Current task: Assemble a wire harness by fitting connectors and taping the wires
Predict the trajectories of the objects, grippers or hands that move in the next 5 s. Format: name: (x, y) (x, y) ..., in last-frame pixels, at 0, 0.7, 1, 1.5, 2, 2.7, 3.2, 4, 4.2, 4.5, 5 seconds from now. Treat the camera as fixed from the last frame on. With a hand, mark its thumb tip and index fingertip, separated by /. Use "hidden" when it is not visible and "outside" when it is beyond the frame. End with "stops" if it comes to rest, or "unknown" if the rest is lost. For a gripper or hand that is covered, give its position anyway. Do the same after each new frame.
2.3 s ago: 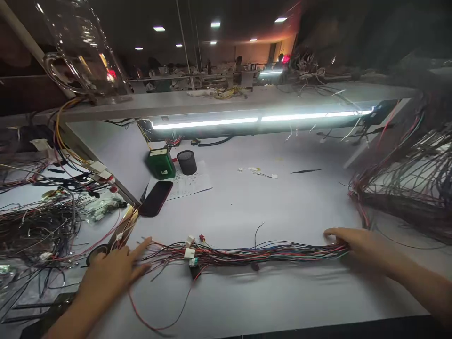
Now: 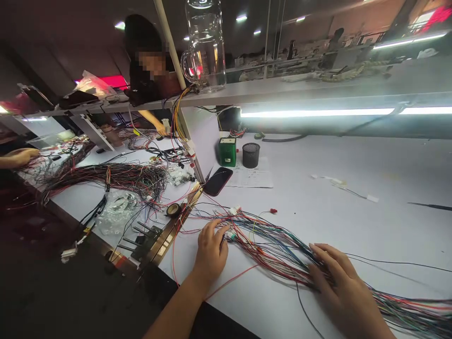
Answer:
multicolored wire harness with connectors: (282, 250) (284, 277) (285, 275) (269, 271) (293, 292) (312, 290) (316, 294) (302, 292) (302, 289) (303, 283) (310, 281)
left hand: (221, 239)/(228, 227) (240, 255)/(248, 248) (231, 249)/(242, 243) (239, 288)/(245, 268) outside/(290, 285) (271, 319)/(289, 313) (272, 319)/(289, 312) (268, 322)/(285, 328) (276, 333)/(289, 336) (276, 336)/outside (276, 331)/(291, 336)
right hand: (312, 265)/(308, 245) (308, 317)/(287, 301) (353, 312)/(334, 286) unknown

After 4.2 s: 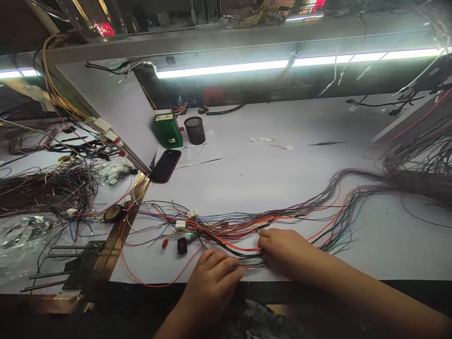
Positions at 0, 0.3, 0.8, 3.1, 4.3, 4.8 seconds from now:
multicolored wire harness with connectors: (251, 234) (251, 229) (255, 225) hidden (255, 220) (270, 161)
right hand: (269, 249)/(269, 252) (268, 237)/(267, 236) (273, 217)/(277, 222) unknown

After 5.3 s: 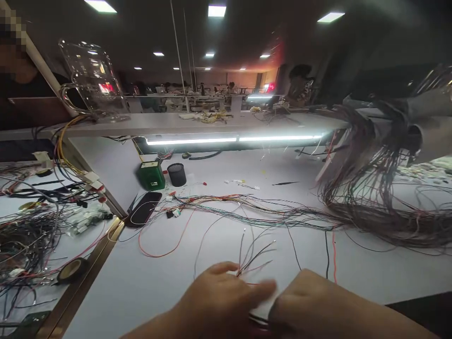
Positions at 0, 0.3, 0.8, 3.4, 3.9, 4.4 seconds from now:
multicolored wire harness with connectors: (244, 210) (244, 210) (244, 210) (244, 210) (244, 210) (229, 204)
red and black wire bundle: (258, 318) (212, 327) (211, 324) (99, 322) outside outside
left hand: (251, 314)/(275, 295) (161, 296)/(184, 273) (174, 330)/(188, 283) (151, 297)/(161, 283) (161, 311)/(168, 277) (173, 240)/(173, 222)

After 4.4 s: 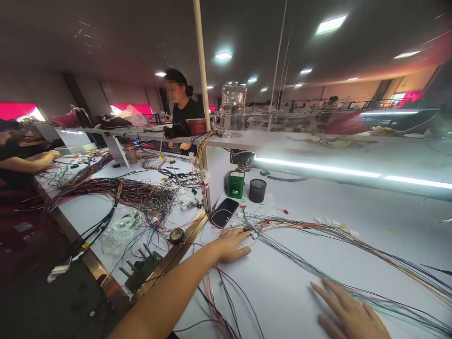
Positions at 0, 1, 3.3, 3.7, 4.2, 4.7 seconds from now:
multicolored wire harness with connectors: (318, 247) (336, 235) stops
red and black wire bundle: (227, 325) hidden (288, 303) (331, 338) outside outside
left hand: (249, 254)/(249, 234) (248, 214)/(250, 208) (215, 254)/(222, 245) (255, 311)/(277, 305) outside outside/(294, 328)

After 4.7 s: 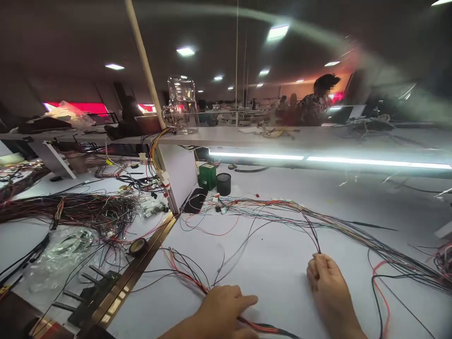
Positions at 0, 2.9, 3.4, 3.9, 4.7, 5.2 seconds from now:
red and black wire bundle: (247, 323) hidden hidden (206, 277) (228, 319) (232, 322)
small white plastic connector: hidden hidden hidden (239, 109) (206, 253) (218, 272)
left hand: (256, 337)/(254, 304) (273, 127)/(277, 132) (253, 121)/(249, 123) (241, 112)/(233, 113) (206, 235)/(208, 226) (225, 257)/(230, 258)

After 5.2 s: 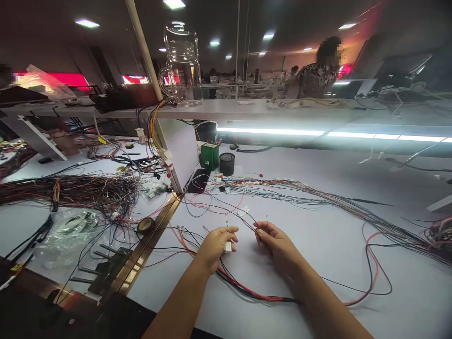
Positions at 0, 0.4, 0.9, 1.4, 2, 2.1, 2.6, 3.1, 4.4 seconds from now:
red and black wire bundle: (244, 288) (249, 286) (249, 282) (250, 287) (246, 286) (247, 286) (246, 289) (241, 285) (220, 263)
left hand: (235, 234)/(239, 234) (238, 227)/(236, 232) (234, 224)/(238, 227) (235, 227)/(232, 224) (233, 235)/(227, 222) (231, 233)/(227, 223) (235, 232)/(234, 220) (205, 184)/(211, 179) (209, 179)/(208, 172)
right hand: (259, 230)/(255, 227) (261, 231)/(257, 224) (258, 238)/(252, 228) (254, 244)/(245, 240) (252, 243)/(243, 240) (252, 243)/(244, 240) (258, 234)/(256, 237) (253, 241)/(253, 245) (252, 243)/(247, 248)

